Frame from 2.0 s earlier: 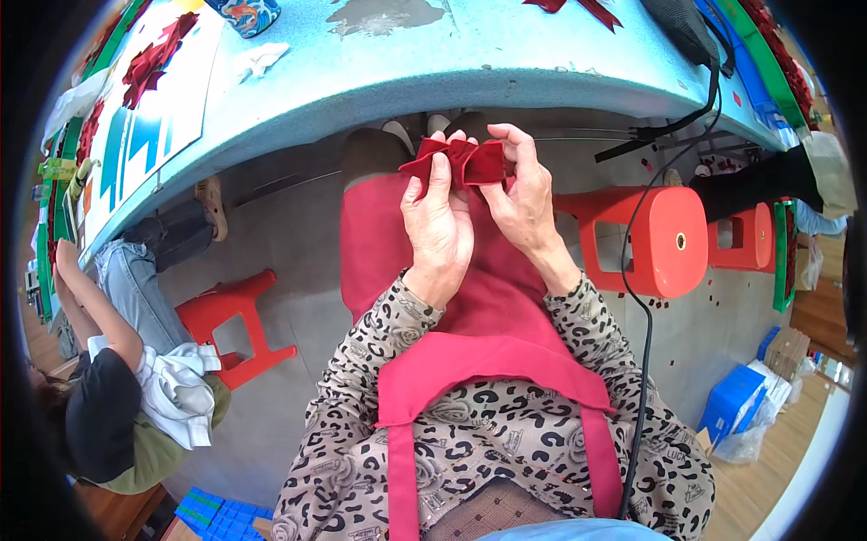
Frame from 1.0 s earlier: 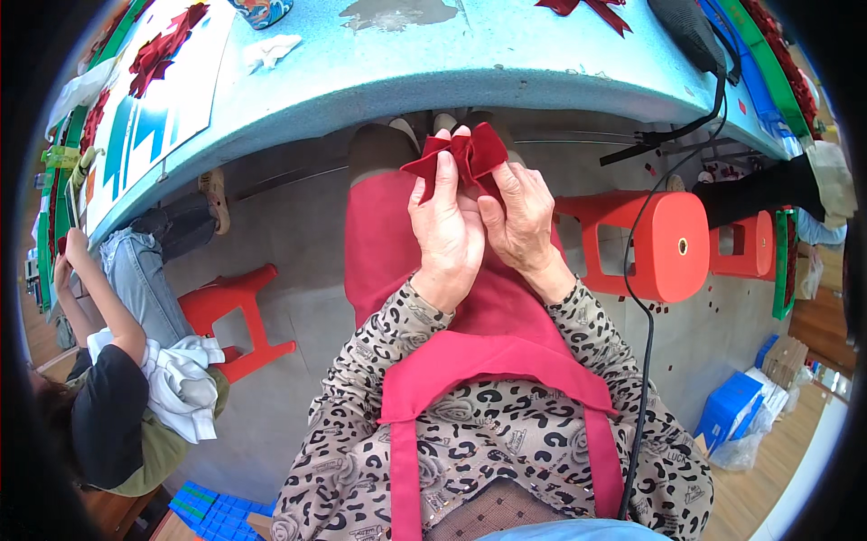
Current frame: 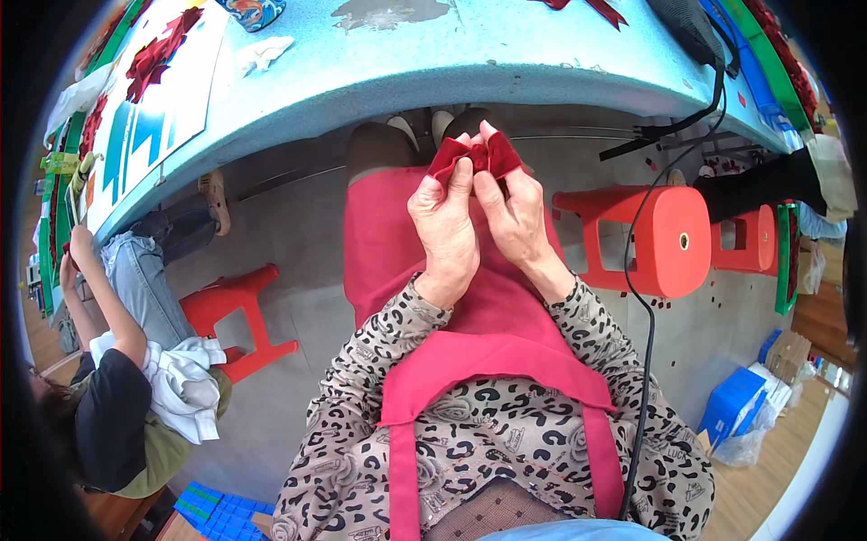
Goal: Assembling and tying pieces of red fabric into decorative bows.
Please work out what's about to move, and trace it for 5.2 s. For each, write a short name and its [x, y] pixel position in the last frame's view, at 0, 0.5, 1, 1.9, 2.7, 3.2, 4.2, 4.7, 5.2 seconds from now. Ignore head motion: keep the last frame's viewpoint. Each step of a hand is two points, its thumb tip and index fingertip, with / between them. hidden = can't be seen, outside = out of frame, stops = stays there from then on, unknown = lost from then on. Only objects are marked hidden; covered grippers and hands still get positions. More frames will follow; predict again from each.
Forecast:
red velvet ribbon bow: [474, 157] [461, 164] [435, 176] [450, 157] [430, 170] [412, 183] [434, 183] [436, 190] [440, 184]
left hand: [466, 163]/[463, 139] [422, 160]/[444, 142] [391, 174]/[417, 152] [406, 158]/[430, 147] [413, 169]/[416, 160] [367, 187]/[386, 173] [402, 184]/[411, 181] [417, 189]/[415, 186] [428, 185]/[422, 183]
right hand: [487, 171]/[488, 128] [473, 170]/[480, 136] [449, 181]/[463, 147] [456, 167]/[479, 137] [449, 179]/[442, 155] [437, 192]/[423, 157] [457, 192]/[444, 162] [462, 197]/[446, 171] [470, 191]/[455, 159]

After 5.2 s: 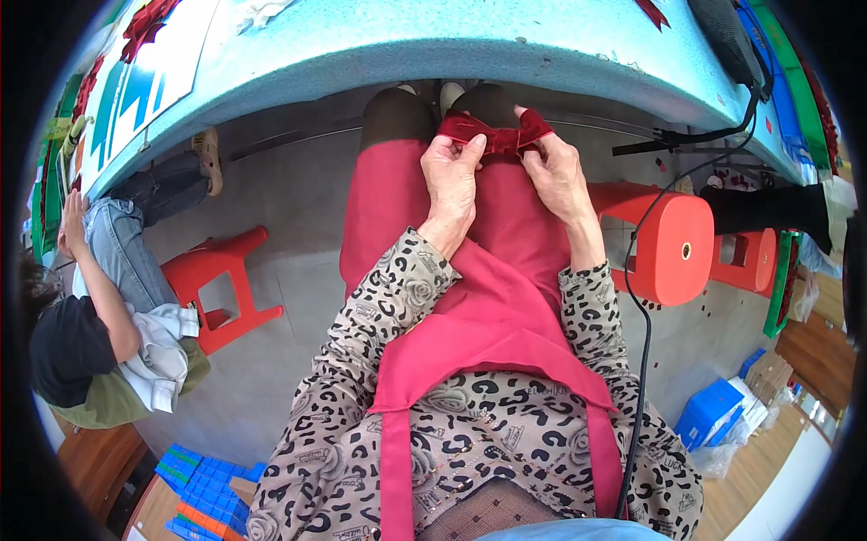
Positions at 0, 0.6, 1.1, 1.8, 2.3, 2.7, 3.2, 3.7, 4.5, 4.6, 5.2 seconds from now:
red velvet ribbon bow: [499, 138] [494, 132] [490, 134] [475, 136] [479, 134] [475, 134] [483, 146] [490, 149] [499, 144] stops
left hand: [482, 137]/[474, 134] [496, 136]/[483, 123] [493, 137]/[474, 115] [477, 133]/[457, 116] [477, 132]/[462, 123] [469, 133]/[450, 129] [484, 146]/[465, 135] [489, 149]/[469, 131] [502, 147]/[481, 125] stops
right hand: [536, 153]/[523, 110] [520, 150]/[513, 109] [516, 154]/[504, 113] [503, 151]/[505, 148] [506, 154]/[505, 144] [528, 147]/[527, 136] [506, 159]/[507, 156] [509, 161]/[508, 159] [522, 156]/[521, 156] [524, 155]/[523, 157] [535, 154]/[533, 157]

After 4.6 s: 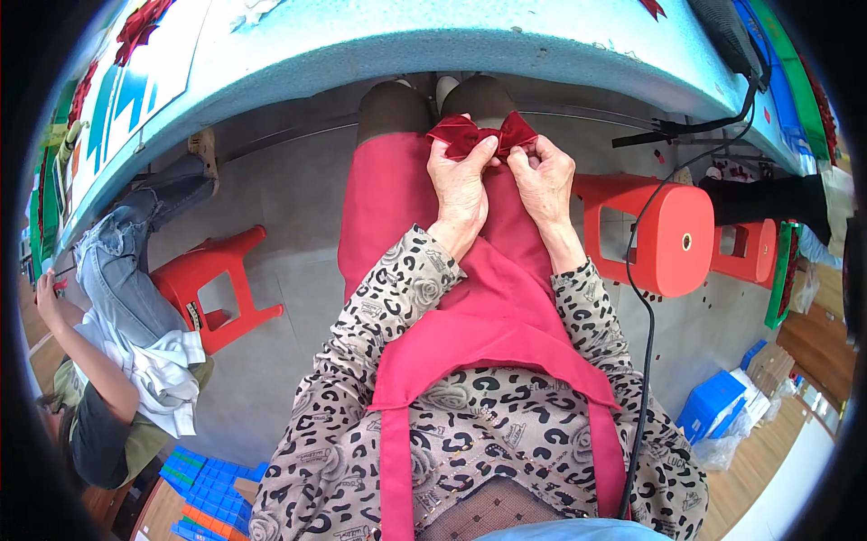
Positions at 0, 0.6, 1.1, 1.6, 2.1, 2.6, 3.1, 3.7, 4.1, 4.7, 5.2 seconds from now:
red velvet ribbon bow: [488, 137] [493, 135] [485, 138] [462, 136] [460, 144] [493, 143] [536, 131] [589, 118] [567, 119] stops
left hand: [492, 140]/[468, 117] [494, 139]/[465, 113] [483, 141]/[454, 114] [490, 145]/[475, 119] [492, 155]/[486, 139] [514, 158]/[516, 154] [540, 131]/[543, 130] [572, 98]/[592, 102] [540, 98]/[561, 95] [530, 99]/[561, 96] [542, 100]/[569, 100]
right hand: [514, 148]/[514, 150] [527, 146]/[525, 150] [527, 145]/[525, 147] [484, 131]/[484, 119] [474, 152]/[481, 142] [505, 151]/[512, 142] [574, 113]/[572, 111] [625, 135]/[617, 141] [605, 143]/[599, 148] [609, 137]/[608, 122] [599, 140]/[603, 110]

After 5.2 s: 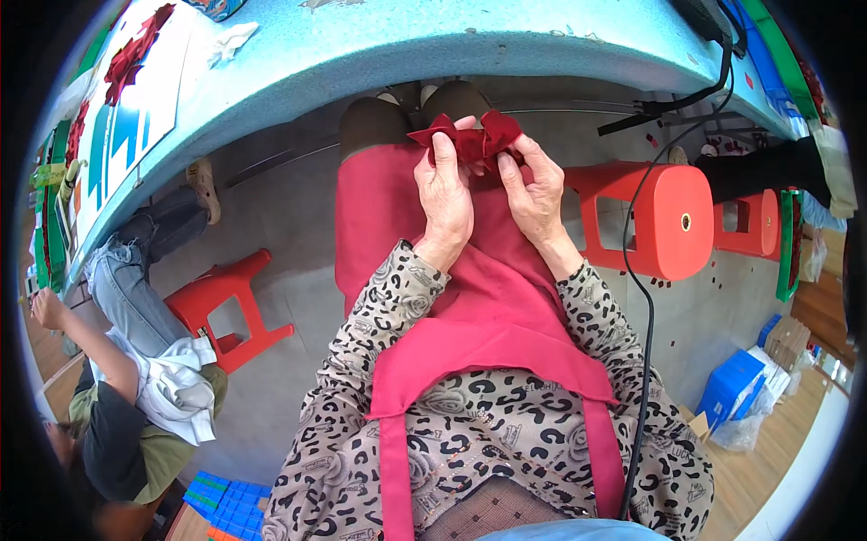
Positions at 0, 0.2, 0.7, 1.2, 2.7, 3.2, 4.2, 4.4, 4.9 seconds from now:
red velvet ribbon bow: [470, 142] [473, 147] [460, 157] [449, 158] [432, 153] [497, 148] [493, 183] [498, 184] [504, 183]
left hand: [432, 133]/[470, 123] [438, 137]/[473, 125] [410, 146]/[449, 128] [409, 146]/[444, 129] [376, 142]/[419, 117] [513, 160]/[498, 117] [509, 185]/[501, 166] [504, 178]/[500, 163] [511, 177]/[511, 167]
right hand: [505, 157]/[502, 127] [493, 166]/[496, 125] [482, 174]/[498, 129] [473, 178]/[485, 128] [484, 189]/[484, 164] [513, 136]/[508, 130] [487, 174]/[497, 164] [490, 177]/[496, 165] [487, 169]/[490, 160]

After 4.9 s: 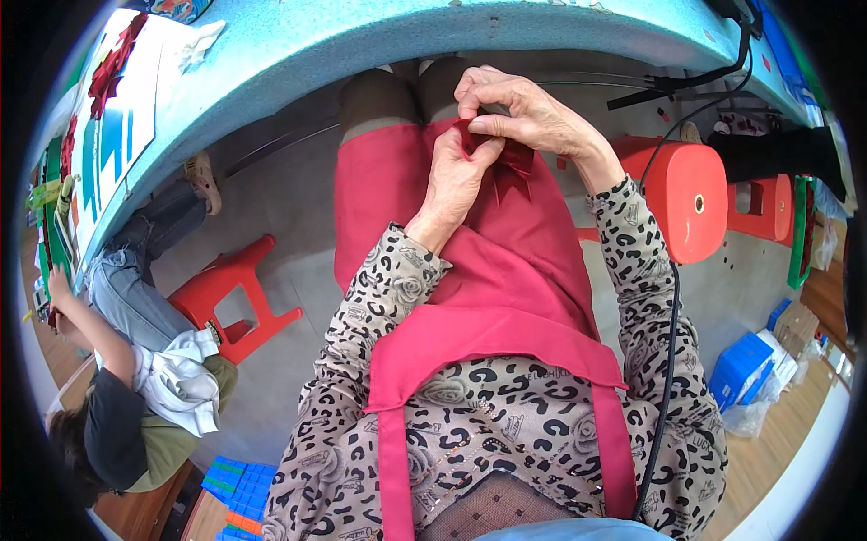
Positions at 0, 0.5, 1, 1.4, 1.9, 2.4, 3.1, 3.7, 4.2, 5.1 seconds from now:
red velvet ribbon bow: [493, 146] [518, 133] [512, 107] [525, 98] [500, 90] [473, 102] [492, 123] [484, 107] [480, 101] [470, 101]
left hand: [502, 138]/[502, 126] [511, 116]/[515, 107] [486, 82]/[510, 63] [492, 76]/[509, 51] [454, 75]/[479, 52] [442, 90]/[447, 66] [484, 112]/[473, 75] [457, 97]/[447, 67] [448, 93]/[442, 72] [435, 93]/[438, 74]
right hand: [471, 128]/[474, 119] [482, 114]/[481, 106] [546, 94]/[533, 100] [553, 99]/[559, 91] [553, 86]/[558, 61] [512, 131]/[511, 114] [520, 118]/[521, 115] [516, 114]/[513, 96] [530, 113]/[532, 99] [511, 114]/[513, 105]

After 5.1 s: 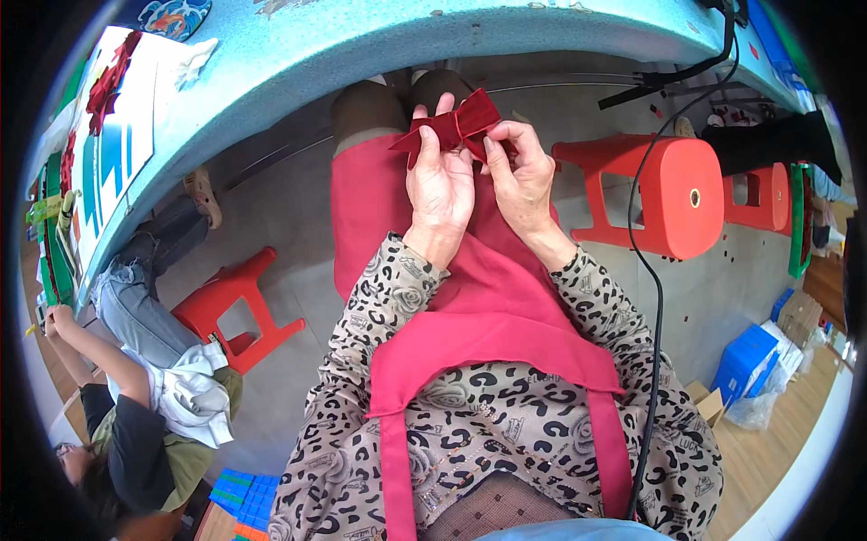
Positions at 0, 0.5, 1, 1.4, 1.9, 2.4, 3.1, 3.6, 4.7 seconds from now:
red velvet ribbon bow: [451, 130] [443, 137] [447, 143] [459, 153] [456, 142] [465, 135] [484, 127] [534, 115] [498, 126]
left hand: [419, 125]/[424, 104] [414, 134]/[428, 114] [418, 141]/[419, 105] [439, 150]/[435, 104] [436, 140]/[439, 99] [440, 125]/[451, 90] [403, 113]/[483, 99] [505, 106]/[535, 106] [413, 95]/[480, 100]
right hand: [488, 140]/[490, 132] [483, 154]/[472, 134] [481, 156]/[477, 113] [485, 166]/[482, 115] [488, 157]/[477, 97] [489, 140]/[480, 92] [482, 128]/[489, 85] [518, 139]/[508, 96] [494, 129]/[502, 76]

